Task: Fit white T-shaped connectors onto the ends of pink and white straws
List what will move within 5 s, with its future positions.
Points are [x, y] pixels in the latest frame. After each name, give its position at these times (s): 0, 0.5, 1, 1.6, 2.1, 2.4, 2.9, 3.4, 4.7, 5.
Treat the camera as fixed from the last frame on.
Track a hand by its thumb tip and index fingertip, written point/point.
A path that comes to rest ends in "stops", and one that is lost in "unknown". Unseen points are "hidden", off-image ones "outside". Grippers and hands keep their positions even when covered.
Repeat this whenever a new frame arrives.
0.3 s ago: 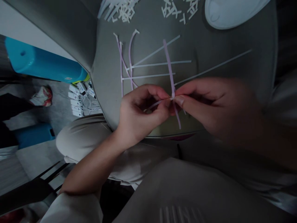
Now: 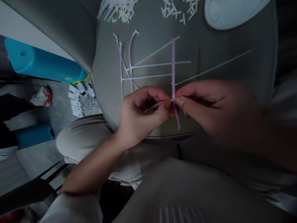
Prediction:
right hand: [176, 98]/[172, 110] [177, 97]/[173, 111] [177, 95]/[171, 106] [177, 98]/[172, 110] [177, 98]/[173, 111] [177, 96]/[177, 113] [178, 97]/[178, 112] [178, 98]/[176, 113] [179, 103]/[182, 116] [176, 105]/[184, 118]

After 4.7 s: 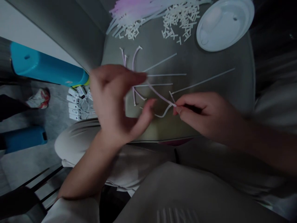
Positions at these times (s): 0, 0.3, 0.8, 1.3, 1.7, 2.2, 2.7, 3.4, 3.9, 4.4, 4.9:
pink and white straw assembly: [172, 105] [169, 108] [170, 113] [171, 115] [171, 116] [171, 118] [170, 118] [170, 111] [170, 113] [171, 116] [174, 113]
right hand: [176, 109]/[178, 121] [173, 111]/[180, 123] [175, 115]/[183, 127] [176, 116]/[183, 128] [176, 116]/[185, 128] [176, 118]/[184, 129] [174, 117]/[184, 129] [178, 114]/[185, 127] [180, 116]/[193, 128] [175, 118]/[189, 131] [177, 114]/[189, 130]

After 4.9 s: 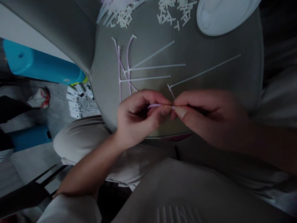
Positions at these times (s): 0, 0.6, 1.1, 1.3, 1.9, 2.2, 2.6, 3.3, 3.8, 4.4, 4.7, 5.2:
pink and white straw assembly: [171, 107] [169, 104] [170, 107] [171, 110] [168, 94] [176, 85] [179, 83] [105, 37] [90, 59] [65, 43] [41, 40] [70, 46]
left hand: [173, 106]/[168, 108] [166, 101]/[167, 104] [166, 108]/[164, 112] [166, 110]/[165, 113] [162, 96]/[166, 91] [133, 70]/[143, 56] [190, 108]/[182, 108] [126, 57]/[129, 68] [88, 44]/[98, 72] [73, 34]/[92, 55] [64, 37]/[79, 39] [84, 49]/[94, 42]
right hand: [175, 108]/[189, 125] [178, 105]/[190, 121] [176, 107]/[196, 121] [177, 109]/[200, 121] [173, 97]/[178, 111] [180, 83]/[177, 99] [181, 79]/[184, 99] [180, 57]/[178, 52] unknown

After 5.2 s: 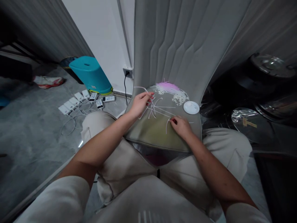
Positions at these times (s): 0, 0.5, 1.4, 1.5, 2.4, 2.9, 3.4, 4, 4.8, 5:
pink and white straw assembly: [147, 92] [147, 89] [147, 85] [147, 86] [143, 83] [150, 89] [160, 108] [160, 113] [159, 111] [158, 108]
white T-shaped connector: hidden hidden hidden hidden [162, 116] [171, 113] [184, 113] [177, 117] [174, 115] [174, 116]
left hand: [151, 94]/[154, 95] [151, 95]/[155, 95] [149, 93]/[153, 86] [149, 93]/[153, 86] [144, 88]/[147, 86] [150, 92]/[154, 91] [161, 111]/[162, 114] [156, 114]/[158, 112] [159, 122]/[157, 124] [161, 120]/[162, 122]

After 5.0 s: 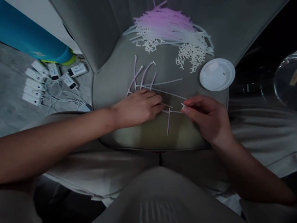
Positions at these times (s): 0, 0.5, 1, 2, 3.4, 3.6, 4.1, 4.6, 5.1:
pink and white straw assembly: [151, 87] [152, 86] [151, 75] [152, 93] [154, 95] [156, 96] [157, 99] [157, 97] [152, 96]
small white connector: hidden hidden hidden [194, 112] [188, 116] [185, 116] [188, 121] [187, 117] [200, 91]
left hand: [159, 111]/[161, 110] [166, 108]/[162, 108] [166, 100]/[163, 100] [171, 111]/[170, 111] [183, 120]/[187, 119] [183, 118]/[184, 120] [193, 121]/[183, 121] [189, 116]/[181, 117] [178, 104]/[178, 107]
right hand: [180, 108]/[184, 104] [187, 101]/[181, 94] [161, 55]/[157, 56] [190, 114]/[191, 109] [182, 118]/[184, 117] [184, 119]/[185, 114] [186, 122]/[184, 125] [183, 118]/[183, 120] [199, 93]/[197, 96]

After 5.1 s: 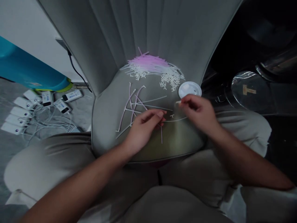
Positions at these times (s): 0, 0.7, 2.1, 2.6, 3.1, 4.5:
pink and white straw assembly: [144, 109] [143, 109] [164, 131] [176, 137] [171, 135] [162, 134]
small white connector: [179, 102] hidden [185, 133] [190, 136] [184, 132] [186, 133]
left hand: [164, 112]/[165, 115] [161, 123]/[162, 122] [173, 130]/[173, 132] [184, 137]/[185, 137] [181, 133]/[180, 134] [174, 138]/[169, 144]
right hand: [179, 104]/[178, 106] [188, 82]/[193, 87] [182, 132]/[184, 140] [190, 133]/[192, 144] [186, 130]/[185, 140] [186, 130]/[184, 139]

